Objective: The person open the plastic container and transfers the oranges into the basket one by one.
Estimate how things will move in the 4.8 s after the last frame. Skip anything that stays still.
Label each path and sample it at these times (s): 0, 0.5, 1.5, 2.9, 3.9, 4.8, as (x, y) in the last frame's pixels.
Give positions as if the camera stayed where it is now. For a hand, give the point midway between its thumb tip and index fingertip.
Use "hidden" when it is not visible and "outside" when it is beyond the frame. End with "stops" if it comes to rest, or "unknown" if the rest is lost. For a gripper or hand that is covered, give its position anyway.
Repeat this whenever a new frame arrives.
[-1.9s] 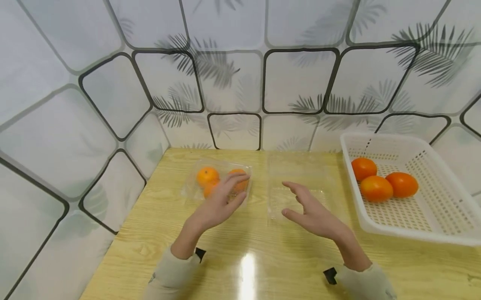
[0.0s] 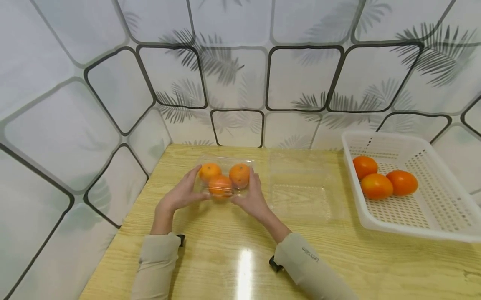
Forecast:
orange: (240, 175) (241, 172) (242, 170) (246, 176) (247, 186) (247, 186)
orange: (220, 187) (221, 184) (223, 184) (227, 191) (228, 201) (228, 201)
left hand: (206, 179) (206, 176) (201, 171) (200, 176) (200, 181) (201, 186)
right hand: (241, 181) (246, 180) (249, 181) (254, 184) (251, 171) (255, 158)

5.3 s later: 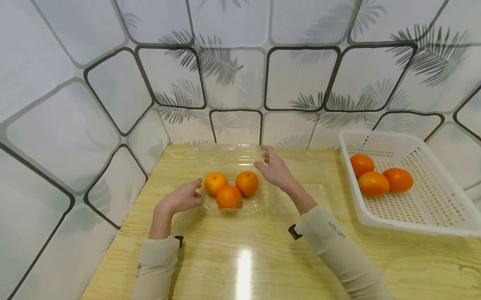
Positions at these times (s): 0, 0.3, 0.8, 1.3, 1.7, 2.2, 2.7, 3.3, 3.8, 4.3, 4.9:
right hand: (258, 154) (259, 152) (261, 151) (259, 148) (254, 155) (254, 159) (256, 161) (257, 162) (259, 171) (258, 179) (249, 189)

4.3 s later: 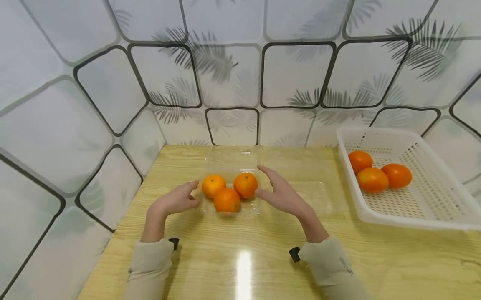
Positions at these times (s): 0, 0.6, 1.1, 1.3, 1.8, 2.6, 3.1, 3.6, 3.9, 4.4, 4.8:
right hand: (256, 178) (246, 188) (244, 189) (243, 187) (242, 182) (237, 185) (236, 187) (235, 187) (235, 187) (235, 188) (234, 183)

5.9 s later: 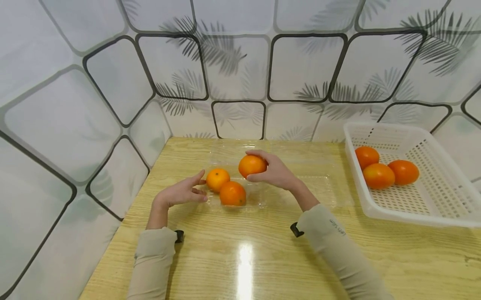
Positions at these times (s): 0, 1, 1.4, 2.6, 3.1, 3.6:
orange: (253, 167) (283, 150) (308, 142) (385, 126) (394, 141) (390, 146)
right hand: (246, 165) (278, 148) (303, 138) (382, 117) (390, 130) (384, 139)

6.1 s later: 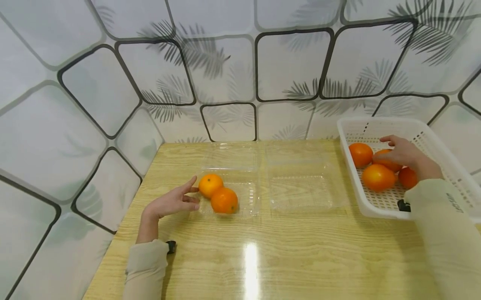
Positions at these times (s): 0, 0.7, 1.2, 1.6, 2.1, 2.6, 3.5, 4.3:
right hand: (375, 147) (372, 141) (360, 136) (347, 135) (335, 136) (318, 140) (290, 148) (265, 167)

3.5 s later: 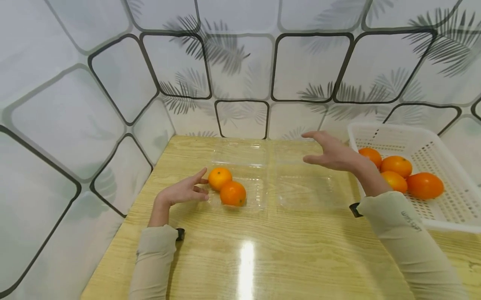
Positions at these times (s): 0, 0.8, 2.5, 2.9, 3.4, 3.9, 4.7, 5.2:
right hand: (302, 147) (276, 164) (246, 191) (241, 194) (234, 192) (230, 190) stops

